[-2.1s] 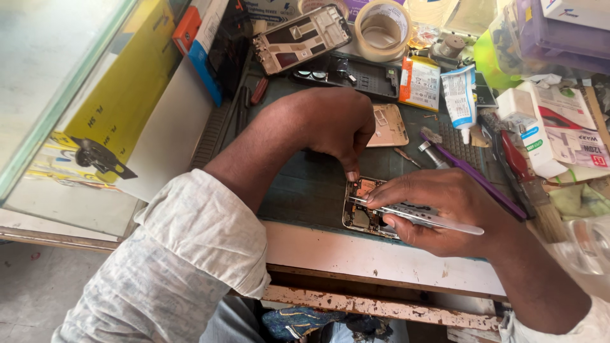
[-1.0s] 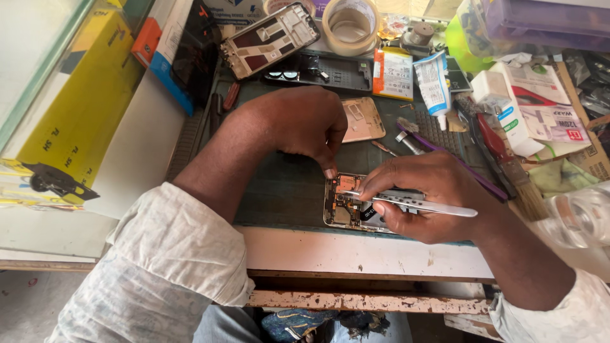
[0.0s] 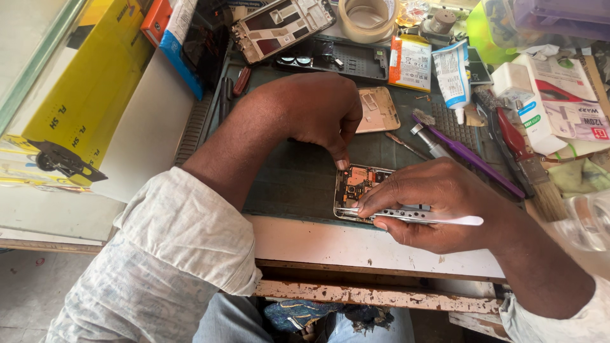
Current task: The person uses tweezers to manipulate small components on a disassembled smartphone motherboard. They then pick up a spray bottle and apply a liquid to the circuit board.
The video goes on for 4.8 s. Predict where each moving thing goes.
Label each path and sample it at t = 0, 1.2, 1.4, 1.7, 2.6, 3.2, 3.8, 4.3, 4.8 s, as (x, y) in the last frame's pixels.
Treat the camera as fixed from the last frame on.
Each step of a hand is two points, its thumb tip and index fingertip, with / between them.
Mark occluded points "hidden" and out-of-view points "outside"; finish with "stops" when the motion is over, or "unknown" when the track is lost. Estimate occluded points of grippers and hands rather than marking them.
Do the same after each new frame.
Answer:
silver metal tweezers: (412, 215) (417, 212) (416, 212) (416, 210) (419, 195) (428, 168) (411, 188) stops
right hand: (382, 229)/(365, 215) (388, 224)/(373, 211) (388, 222)/(374, 210) (384, 220)/(374, 208) (384, 201)/(379, 188) (396, 191)/(388, 182) (378, 213)/(373, 196) stops

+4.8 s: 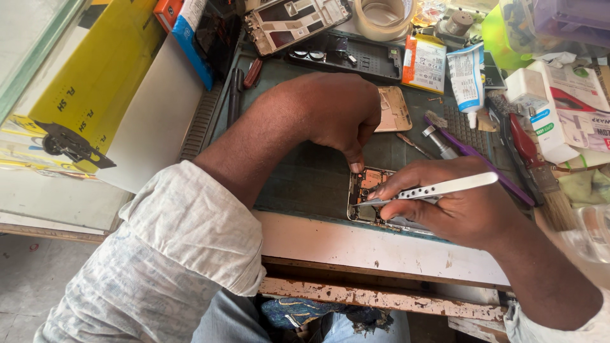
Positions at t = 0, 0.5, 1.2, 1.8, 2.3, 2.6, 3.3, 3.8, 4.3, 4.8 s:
silver metal tweezers: (427, 191) (431, 190) (429, 188) (430, 182) (430, 184) (429, 187) (445, 181) (444, 181) (441, 181) (440, 188)
right hand: (388, 213)/(389, 196) (394, 214)/(391, 196) (393, 214)/(392, 197) (398, 203)/(399, 195) (398, 204)/(400, 197) (394, 212)/(398, 201) (406, 197)/(411, 190) (401, 200)/(406, 195) (404, 198)/(411, 192) (402, 203)/(417, 193)

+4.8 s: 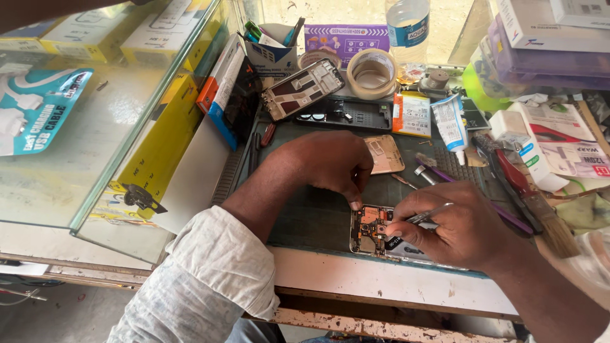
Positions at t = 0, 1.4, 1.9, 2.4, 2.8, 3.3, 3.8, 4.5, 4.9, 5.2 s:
silver metal tweezers: (419, 217) (428, 188) (421, 187) (440, 172) (405, 185) (391, 207) (391, 208) (389, 211) stops
right hand: (388, 233)/(402, 224) (399, 202)/(397, 199) (394, 199)/(392, 196) (415, 186)/(414, 190) (407, 196)/(385, 173) (418, 214)/(383, 200) (415, 216)/(390, 202) (410, 221)/(393, 210) (409, 222)/(396, 211) (403, 220)/(387, 208)

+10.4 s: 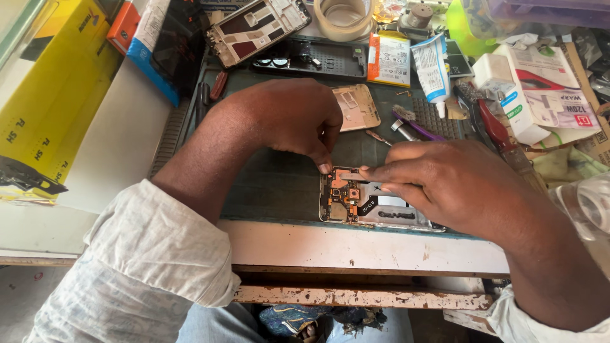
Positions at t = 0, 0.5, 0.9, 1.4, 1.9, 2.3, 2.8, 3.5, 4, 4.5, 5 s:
right hand: (383, 192)/(371, 177) (393, 188)/(375, 172) (384, 190)/(374, 172) (384, 192)/(373, 178) (387, 193)/(375, 177) (383, 193)/(373, 177) (381, 193)/(372, 176) (388, 183)/(359, 163) (389, 183)/(361, 163) (392, 188)/(369, 169) (388, 188)/(362, 171)

